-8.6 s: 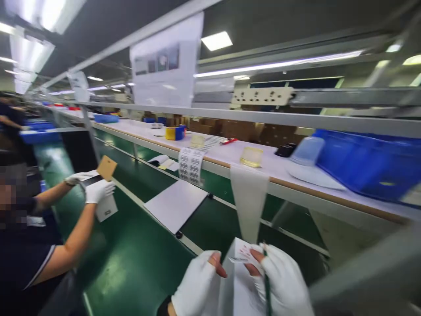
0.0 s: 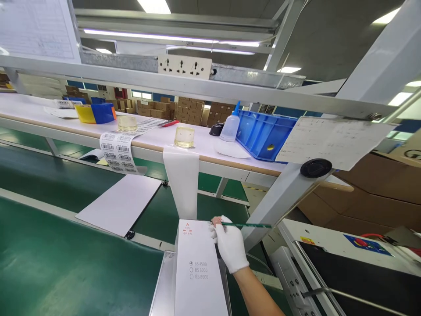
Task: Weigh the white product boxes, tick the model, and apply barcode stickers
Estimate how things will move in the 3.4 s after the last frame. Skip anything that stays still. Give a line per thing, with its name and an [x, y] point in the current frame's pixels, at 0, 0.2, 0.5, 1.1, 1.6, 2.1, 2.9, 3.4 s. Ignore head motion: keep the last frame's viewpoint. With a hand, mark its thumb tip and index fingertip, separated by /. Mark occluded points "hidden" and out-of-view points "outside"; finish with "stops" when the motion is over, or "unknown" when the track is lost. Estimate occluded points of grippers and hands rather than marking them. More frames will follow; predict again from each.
green pen: [243, 225] [240, 233] [200, 182] [194, 178] [187, 128] [214, 269] [248, 243] [230, 229]
white label backing strip: [182, 183] [182, 183] [183, 189] [178, 181] [180, 181] [177, 173] stops
small barcode sticker: hidden hidden hidden hidden hidden [188, 237] [210, 232] [203, 227]
right hand: [216, 215]/[213, 225] [224, 202]/[219, 198] [193, 163]/[195, 153] [188, 148]/[192, 156] [173, 113]/[178, 124] [203, 232]/[199, 225] [219, 229]/[221, 236] [210, 221]/[211, 229]

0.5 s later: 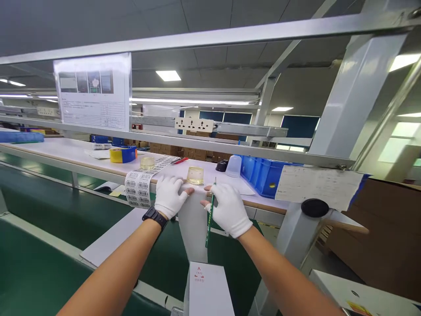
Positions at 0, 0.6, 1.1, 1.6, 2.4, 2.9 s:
green pen: [210, 218] [204, 213] [197, 167] [229, 313] [266, 293] [245, 274]
white label backing strip: [193, 224] [188, 215] [190, 215] [188, 207] stops
small barcode sticker: hidden hidden hidden [202, 276] [223, 277] [215, 271]
left hand: [191, 187]/[186, 181] [187, 195]/[182, 185] [190, 199]/[182, 180] [190, 269]/[201, 281] [146, 277]/[152, 267] [90, 270]/[101, 267]
right hand: [203, 199]/[205, 190] [199, 185]/[201, 191] [186, 155]/[189, 163] [215, 270]/[211, 262] [233, 273]/[235, 283] [222, 263]/[224, 274]

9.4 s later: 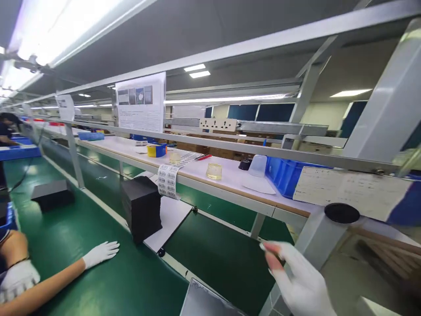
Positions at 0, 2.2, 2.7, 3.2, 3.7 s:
red utility knife: [203, 157] [178, 152] [173, 154] stops
left hand: [116, 238]/[123, 242] [159, 165]/[162, 162] [161, 165]/[163, 163] [166, 163]/[166, 162] [178, 167]/[170, 163]

